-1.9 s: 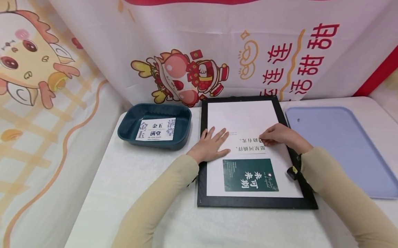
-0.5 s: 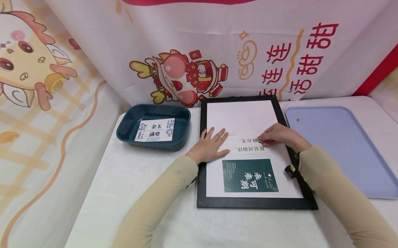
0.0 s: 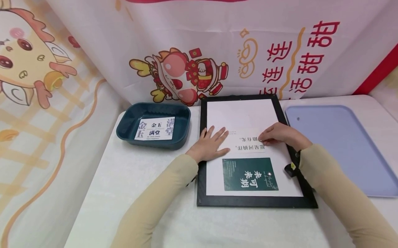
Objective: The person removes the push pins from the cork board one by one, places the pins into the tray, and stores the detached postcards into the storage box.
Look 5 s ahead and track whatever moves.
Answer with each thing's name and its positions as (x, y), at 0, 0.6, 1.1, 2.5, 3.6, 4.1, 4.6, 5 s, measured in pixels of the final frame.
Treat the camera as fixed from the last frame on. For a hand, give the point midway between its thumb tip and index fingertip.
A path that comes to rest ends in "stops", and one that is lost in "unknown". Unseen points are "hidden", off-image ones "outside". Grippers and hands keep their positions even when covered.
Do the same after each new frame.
small metal push pin: (260, 139) (260, 139) (262, 137) (286, 120) (298, 126) (293, 124) (293, 124) hidden
right hand: (255, 139) (256, 138) (256, 135) (281, 119) (293, 124) (293, 123) (287, 121) (284, 118)

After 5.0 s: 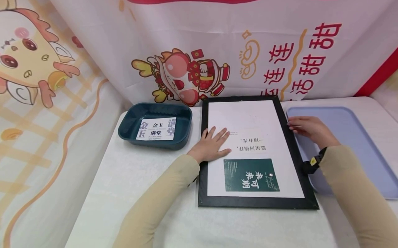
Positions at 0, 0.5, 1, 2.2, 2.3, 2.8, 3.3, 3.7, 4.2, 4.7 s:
white postcard with dark Chinese text: (244, 141) (244, 141) (244, 141) (244, 142) (244, 142) (242, 140) (238, 139) (236, 140) (230, 124) (203, 111)
right hand: (285, 119) (278, 120) (278, 121) (277, 125) stops

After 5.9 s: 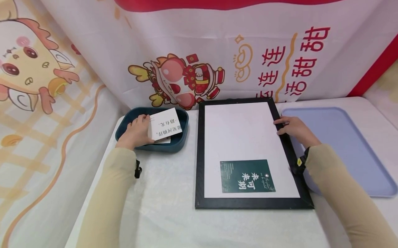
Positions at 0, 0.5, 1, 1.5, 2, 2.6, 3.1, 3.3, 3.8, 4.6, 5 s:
left hand: (150, 128) (149, 130) (149, 130) (162, 121) (181, 117) (206, 129) (223, 148) (228, 156) (231, 163) unknown

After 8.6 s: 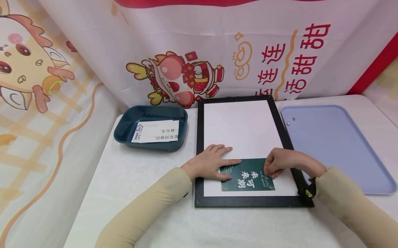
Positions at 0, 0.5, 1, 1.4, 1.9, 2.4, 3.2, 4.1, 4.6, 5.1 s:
small metal push pin: (266, 174) (266, 173) (263, 161) (268, 142) (286, 125) (293, 124) (295, 128) hidden hidden hidden
right hand: (263, 174) (263, 173) (258, 158) (263, 138) (279, 122) (289, 120) (291, 124) (287, 122) (282, 120) (275, 124)

